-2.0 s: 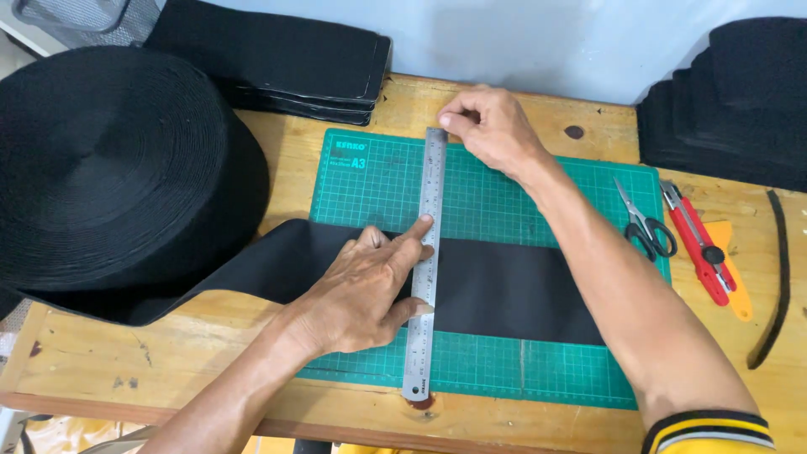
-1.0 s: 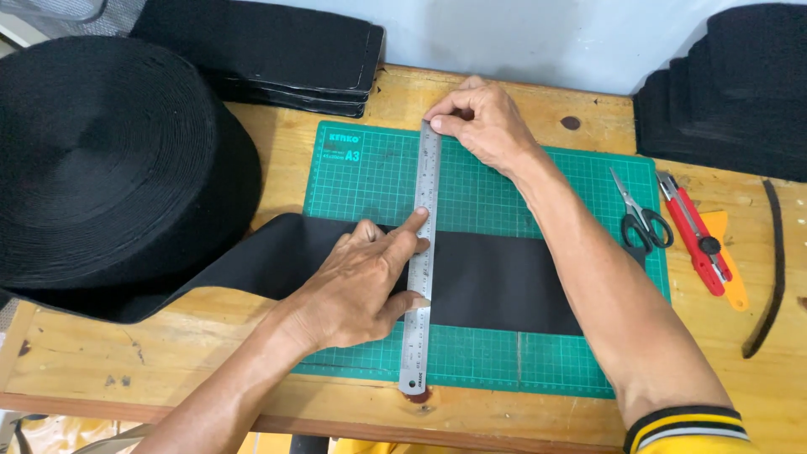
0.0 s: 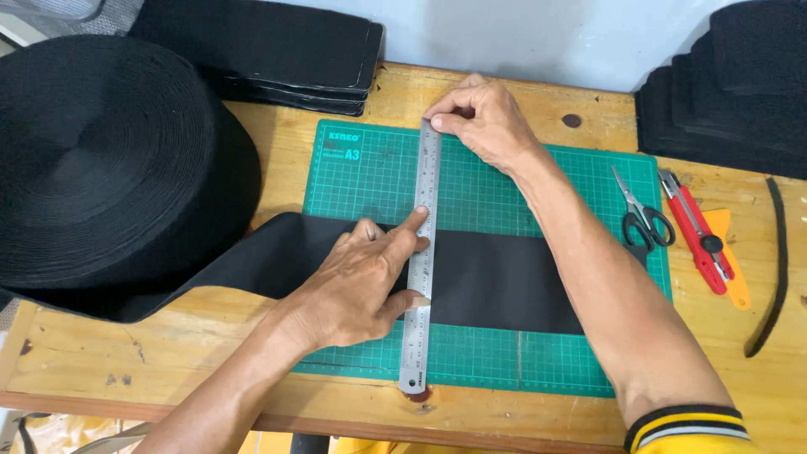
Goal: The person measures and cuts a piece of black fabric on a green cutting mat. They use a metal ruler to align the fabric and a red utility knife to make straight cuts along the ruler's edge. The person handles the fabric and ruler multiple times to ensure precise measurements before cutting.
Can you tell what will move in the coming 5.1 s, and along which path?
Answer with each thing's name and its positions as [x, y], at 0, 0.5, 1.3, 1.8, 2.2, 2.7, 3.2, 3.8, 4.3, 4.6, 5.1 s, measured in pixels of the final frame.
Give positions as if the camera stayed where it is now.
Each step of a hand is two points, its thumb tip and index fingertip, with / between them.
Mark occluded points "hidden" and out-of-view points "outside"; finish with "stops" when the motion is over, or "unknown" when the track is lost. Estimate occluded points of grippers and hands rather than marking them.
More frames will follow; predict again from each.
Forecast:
left hand: [422, 302]/[427, 219] [421, 302]/[426, 241] [422, 302]/[427, 218] [422, 301]/[427, 216] [421, 303]/[426, 241] [423, 303]/[427, 222] [422, 303]/[427, 220] [422, 303]/[427, 229] [421, 302]/[426, 236] [421, 302]/[426, 231] [421, 302]/[426, 223]

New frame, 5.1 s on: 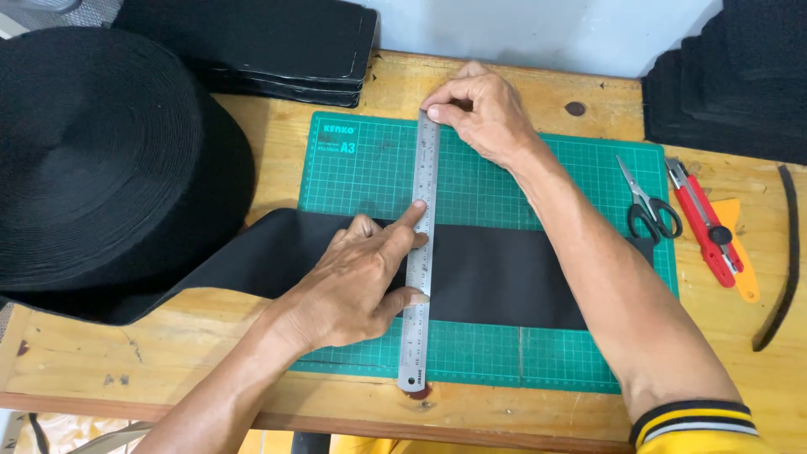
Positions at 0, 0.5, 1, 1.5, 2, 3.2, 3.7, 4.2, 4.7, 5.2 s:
red utility knife: [704, 223] [704, 223] [704, 223] [704, 223] [704, 223] [721, 206] [484, 296] [462, 291] [451, 289] [449, 298]
left hand: [421, 299]/[425, 218] [419, 297]/[425, 211] [413, 301]/[415, 253] [406, 297]/[417, 250] [410, 325]/[424, 230] [417, 313]/[427, 255] stops
right hand: [428, 111]/[422, 109] [432, 107]/[426, 95] [431, 283]/[433, 257] [410, 358]/[414, 340] [410, 362]/[421, 328] [724, 206]/[731, 211] [477, 281]/[466, 244] [451, 274]/[443, 235] [445, 272]/[441, 254] [437, 281]/[436, 239]

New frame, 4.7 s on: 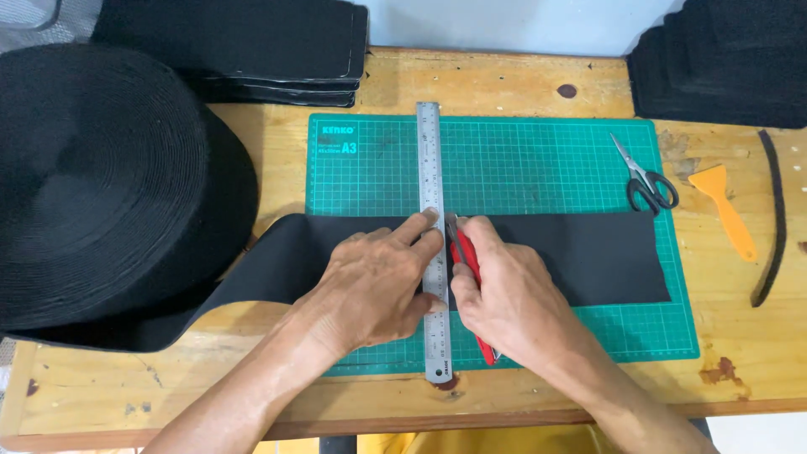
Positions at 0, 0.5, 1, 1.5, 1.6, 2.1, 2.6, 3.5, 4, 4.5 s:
red utility knife: [469, 280] [469, 289] [481, 330] [489, 376] [489, 376] [486, 379] [488, 282] [466, 292] [474, 363] [480, 379]
right hand: [464, 264]/[458, 246] [459, 273]/[451, 232] [466, 318]/[449, 290] [469, 375]/[461, 309] [467, 374]/[458, 310] [484, 397]/[462, 321] [471, 266]/[459, 223] [458, 275]/[448, 230] [457, 356]/[453, 297] [481, 399]/[462, 325]

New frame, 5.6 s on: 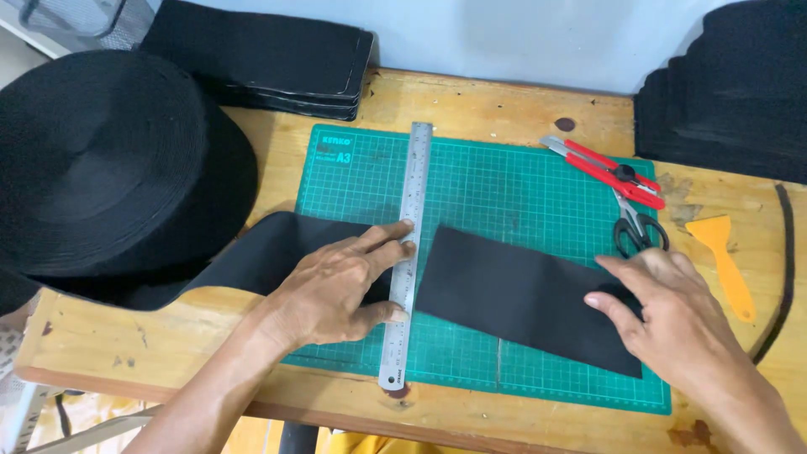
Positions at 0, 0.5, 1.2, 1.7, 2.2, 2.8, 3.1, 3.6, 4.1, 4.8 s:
metal ruler: [407, 252] [420, 252] [470, 243] stops
rectangular black fabric piece: [535, 300] [592, 289] [585, 294] [551, 286] [535, 254] [494, 246] [479, 240] [497, 232] [510, 225] [500, 212]
long black fabric strip: [271, 255] [271, 255] [245, 224] [315, 226] [370, 200] [370, 200] [370, 200] [264, 208] [325, 187] [325, 187]
left hand: [400, 314]/[411, 248] [404, 317]/[411, 245] [347, 182]/[326, 139] [389, 132]/[384, 139] [475, 223]/[468, 213] [433, 227]/[394, 204] [417, 218]/[379, 204] [375, 138]/[341, 132] [439, 204]/[429, 152] [428, 143]/[415, 122]
right hand: [593, 300]/[598, 258] [689, 294]/[684, 279] [678, 296]/[666, 285] [631, 265]/[622, 252] [607, 220]/[605, 205] [593, 230]/[586, 215] [564, 252]/[572, 216] [588, 251]/[582, 234] [600, 242]/[600, 239] [595, 262]/[591, 236]

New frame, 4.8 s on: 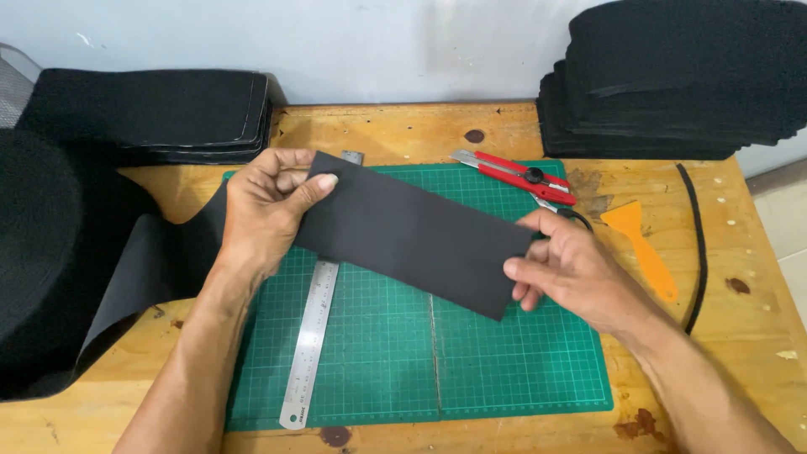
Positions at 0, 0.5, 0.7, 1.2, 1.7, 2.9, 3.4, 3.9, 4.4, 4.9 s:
rectangular black fabric piece: [410, 236] [436, 300] [439, 308] [452, 270] [442, 257] [441, 266] [434, 270] [449, 249] [449, 251] [459, 278]
left hand: [330, 178]/[316, 158] [384, 226]/[379, 186] [398, 243]/[395, 191] [398, 230]/[362, 170] [392, 243]/[400, 217] [381, 261]/[392, 225] [400, 255]/[376, 201] [401, 237]/[396, 205] [404, 234]/[403, 208] [358, 225]/[334, 187]
right hand: [509, 270]/[505, 244] [466, 282]/[457, 250] [461, 279]/[467, 249] [495, 245]/[490, 260] [503, 240]/[482, 233] [494, 258]/[489, 230] [474, 289]/[480, 234] [498, 256]/[492, 222] [511, 236]/[501, 213] [501, 259]/[495, 230]

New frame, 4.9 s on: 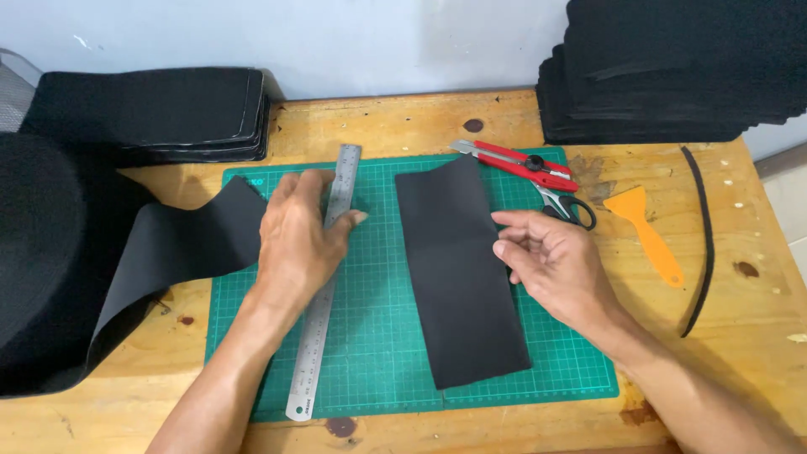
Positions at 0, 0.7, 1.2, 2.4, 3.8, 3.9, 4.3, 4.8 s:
metal ruler: [325, 280] [324, 278] [382, 292] [318, 270] [337, 195] [267, 275] stops
rectangular black fabric piece: [459, 270] [461, 264] [461, 264] [461, 264] [461, 264] [461, 264] [457, 282] [472, 310]
left hand: [357, 219]/[332, 182] [346, 223]/[331, 190] [394, 286]/[413, 277] [330, 248]/[339, 241] [355, 219]/[351, 200] [375, 227]/[375, 186] [393, 236]/[370, 171] [441, 285]/[452, 238]
right hand: [501, 250]/[494, 220] [504, 244]/[499, 212] [509, 235]/[506, 207] [511, 241]/[503, 222] [481, 284]/[493, 234] [492, 277]/[491, 234] [499, 268]/[481, 245] [481, 271]/[457, 259]

